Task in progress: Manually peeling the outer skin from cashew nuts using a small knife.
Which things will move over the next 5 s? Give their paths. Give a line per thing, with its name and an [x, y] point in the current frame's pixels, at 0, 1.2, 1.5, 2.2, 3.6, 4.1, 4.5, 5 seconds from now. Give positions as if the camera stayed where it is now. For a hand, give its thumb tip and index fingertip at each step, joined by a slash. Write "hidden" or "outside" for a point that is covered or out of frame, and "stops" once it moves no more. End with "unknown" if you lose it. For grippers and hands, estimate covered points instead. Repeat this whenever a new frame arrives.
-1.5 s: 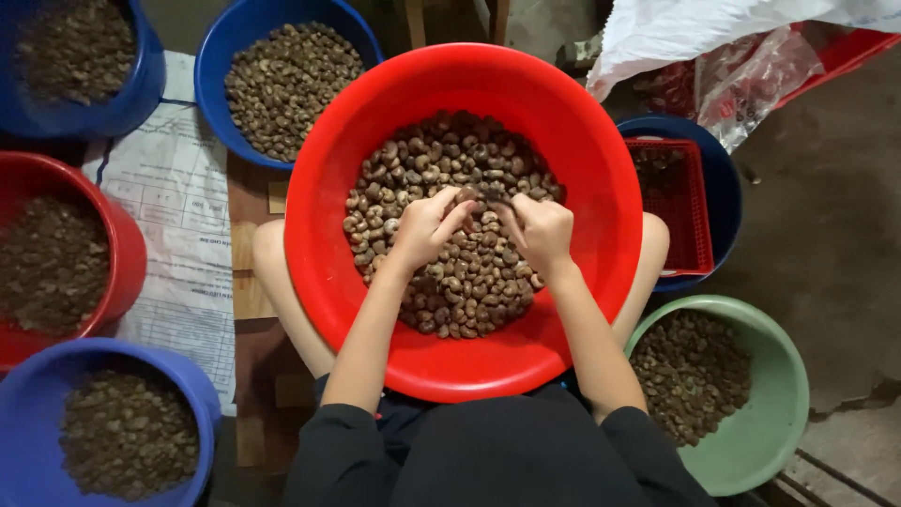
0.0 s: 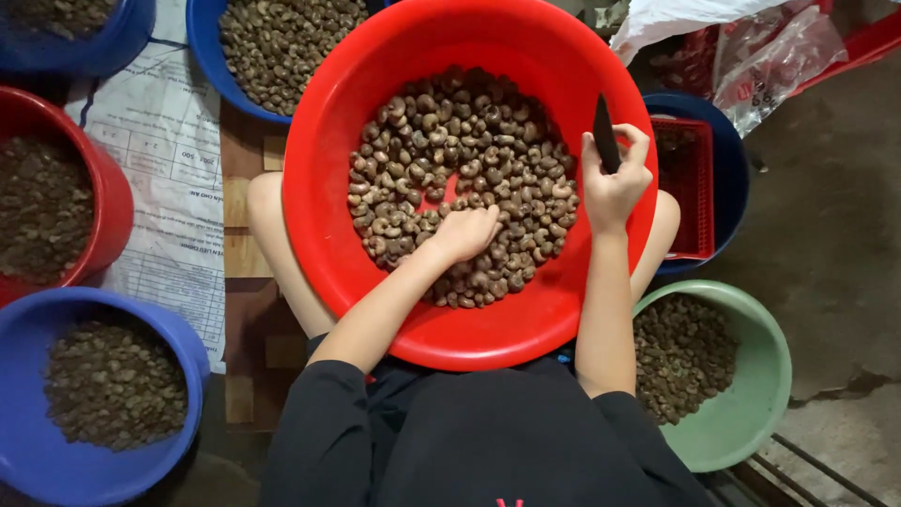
small dark knife: [605, 137] [525, 142] [508, 162] [515, 169] [508, 174] [527, 150] stops
brown cashew nut: hidden [504, 163] [488, 155] [483, 160] [479, 162] [497, 177] [489, 161] [503, 174]
left hand: [498, 224]/[486, 221] [505, 181]/[507, 161] [483, 169]/[496, 161] [482, 173]/[483, 162] [474, 169]/[478, 154] [497, 187]/[501, 167] [491, 171]/[493, 161] [501, 184]/[497, 170]
right hand: [589, 132]/[613, 130] [518, 162]/[510, 170] [516, 173]/[516, 178] [524, 176]/[530, 184] [521, 184]/[528, 193] [517, 180]/[508, 187] [528, 171]/[522, 183] [507, 171]/[517, 160]

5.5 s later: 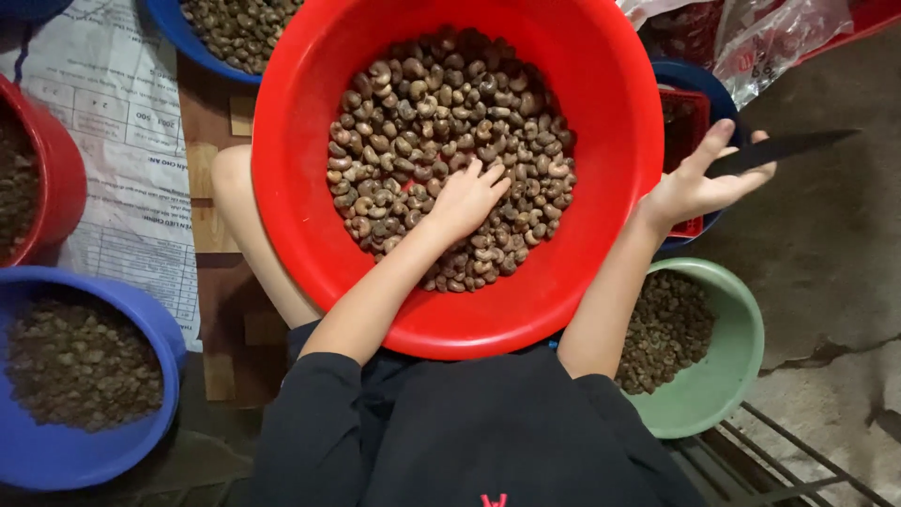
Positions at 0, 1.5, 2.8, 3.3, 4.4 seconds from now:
small dark knife: [767, 152] [515, 132] [523, 149] [525, 141] [512, 136]
brown cashew nut: hidden [485, 128] [481, 134] [497, 156] [477, 133]
left hand: [490, 196]/[504, 178] [478, 139]/[492, 147] [477, 152]/[474, 143] [494, 173]/[485, 149] [472, 148]/[476, 122]
right hand: [732, 127]/[762, 132] [519, 150]/[530, 155] [529, 156]/[532, 164] [522, 155]/[531, 171] [522, 150]/[540, 169]

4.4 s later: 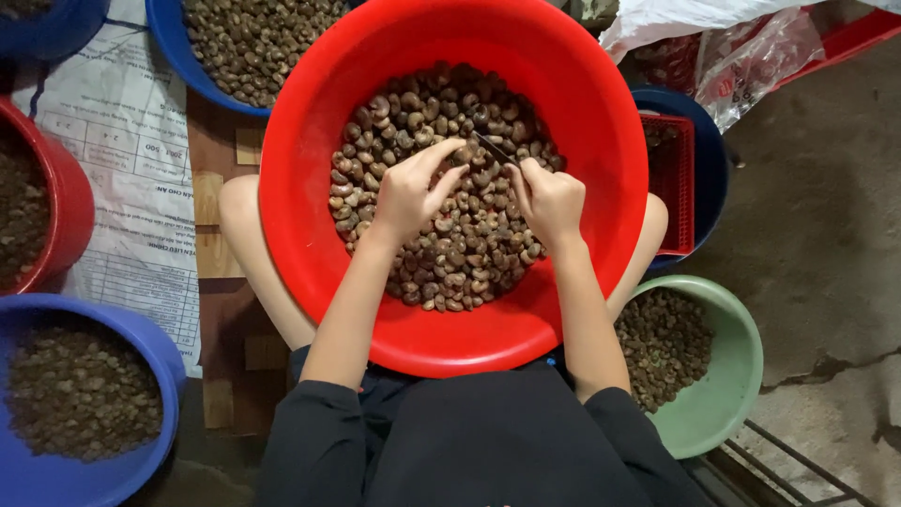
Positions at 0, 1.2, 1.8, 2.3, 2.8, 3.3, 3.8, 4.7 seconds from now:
small dark knife: [500, 154] [491, 171] [560, 113] [529, 144] [742, 158] [532, 129] [520, 143] [494, 162]
brown cashew nut: [466, 151] [469, 169] [486, 184] [497, 176] hidden hidden hidden hidden
brown cashew nut: hidden hidden hidden hidden hidden [498, 173] [504, 165] [480, 145]
left hand: [462, 165]/[464, 141] [469, 179]/[464, 168] [485, 187]/[486, 183] [498, 187]/[491, 182] [469, 185]/[481, 163] [503, 179]/[500, 165] [504, 182]/[508, 161] [469, 150]/[487, 157]
right hand: [510, 166]/[528, 183] [502, 179]/[516, 180] [550, 132]/[562, 155] [514, 166]/[513, 162] [706, 136]/[727, 142] [519, 154]/[514, 162] [517, 171]/[503, 173] [498, 170]/[501, 172]

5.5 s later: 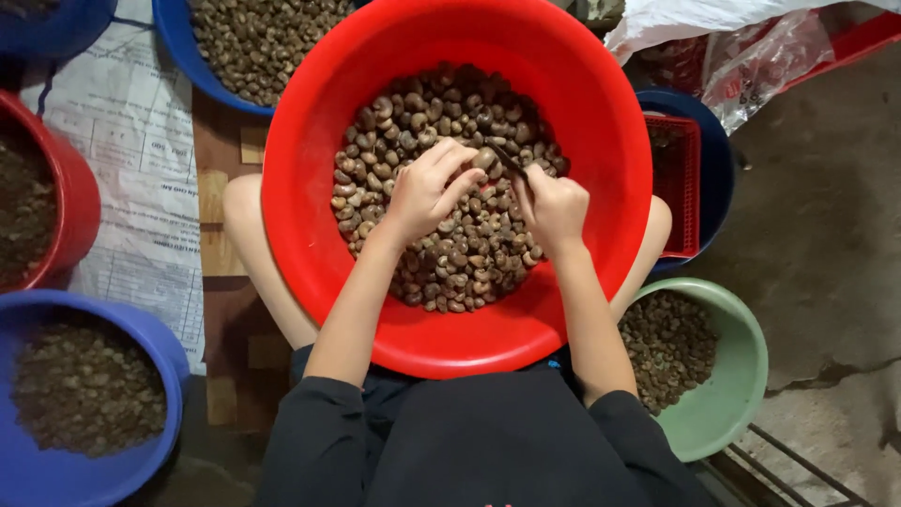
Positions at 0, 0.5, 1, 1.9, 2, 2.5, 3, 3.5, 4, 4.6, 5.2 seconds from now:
small dark knife: [511, 165] [514, 169] [495, 156] [512, 153] [516, 151] [501, 155] [603, 145] [684, 82] [671, 93] [650, 92] [561, 120]
brown cashew nut: [484, 159] [488, 187] [464, 150] [494, 183] [496, 178] [485, 159] hidden hidden hidden hidden hidden
left hand: [481, 171]/[480, 158] [487, 198]/[485, 175] [466, 165]/[460, 145] [496, 194]/[499, 176] [496, 190]/[500, 175] [483, 172]/[483, 167] [524, 207]/[519, 193] [537, 253]/[557, 239] [433, 136]/[443, 114] [525, 168]/[507, 158] [511, 152]/[514, 140]
right hand: [515, 176]/[530, 187] [492, 185]/[504, 200] [502, 175]/[516, 183] [505, 181]/[494, 192] [508, 179]/[495, 180] [509, 168]/[524, 181] [568, 151]/[574, 149] [663, 88]/[697, 73] [654, 109]/[680, 98] [636, 114]/[657, 103] [540, 140]/[545, 145]

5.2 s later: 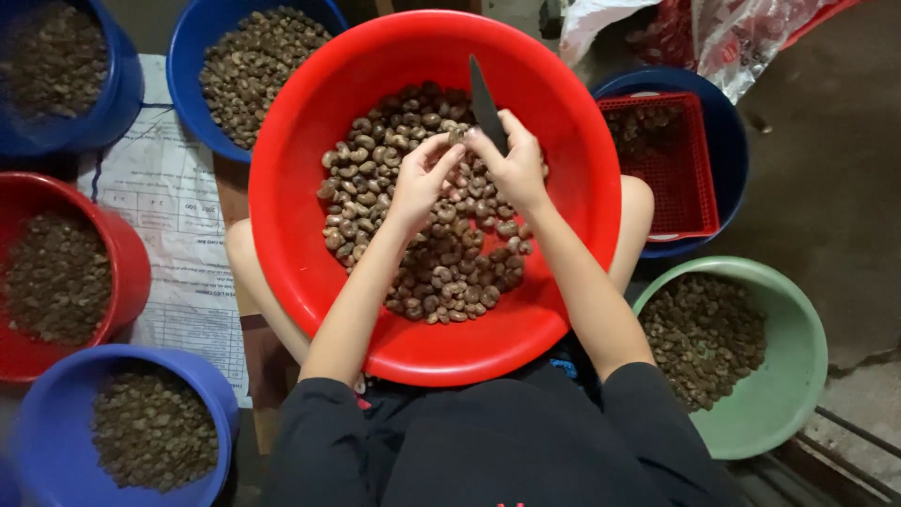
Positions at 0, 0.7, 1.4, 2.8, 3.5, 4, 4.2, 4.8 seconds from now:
small dark knife: [486, 110] [448, 152] [454, 157] [436, 152] [445, 140] [452, 144] [450, 148] [461, 141]
brown cashew nut: [459, 135] [414, 145] [412, 141] [392, 146] [427, 174] [413, 156] [410, 155] [439, 178]
left hand: [457, 149]/[460, 138] [409, 160]/[422, 147] [400, 152]/[418, 142] [397, 157]/[390, 131] [430, 184]/[429, 162] [412, 168]/[420, 156] [407, 167]/[416, 156] [451, 187]/[444, 166]
right hand: [470, 131]/[478, 135] [450, 160]/[474, 173] [459, 157]/[478, 168] [450, 163]/[469, 172] [456, 165]/[435, 162] [453, 157]/[471, 168] [456, 158]/[473, 163] [449, 170]/[459, 168]

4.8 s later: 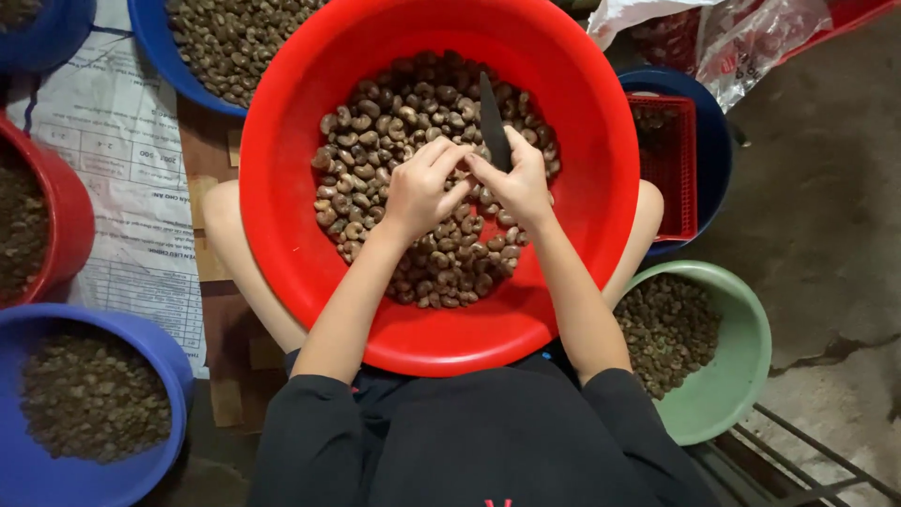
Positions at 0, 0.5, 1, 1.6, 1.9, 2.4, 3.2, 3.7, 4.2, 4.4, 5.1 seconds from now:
small dark knife: [493, 125] [710, 112] [585, 100] [536, 112] [483, 147] [486, 141] [480, 144] [506, 116] [472, 138] [473, 143] [486, 124]
brown cashew nut: hidden hidden hidden [494, 126] [444, 121] [451, 125] [451, 126] [478, 160] [445, 130] [436, 126] [454, 147]
left hand: [479, 174]/[476, 151] [499, 207]/[519, 187] [489, 181]/[493, 174] [483, 137]/[485, 113] [444, 134]/[443, 111] [453, 146]/[442, 125] [447, 142]/[440, 125] [481, 171]/[482, 143] [447, 145]/[444, 122] [440, 140]/[434, 117] [456, 160]/[454, 140]
right hand: [476, 155]/[487, 154] [674, 100]/[688, 105] [571, 112]/[582, 116] [536, 123]/[538, 130] [490, 156]/[494, 158] [494, 154]/[498, 153] [487, 150]/[497, 163] [489, 141]/[492, 151] [477, 157]/[491, 164] [481, 153]/[494, 158] [485, 143]/[485, 159]

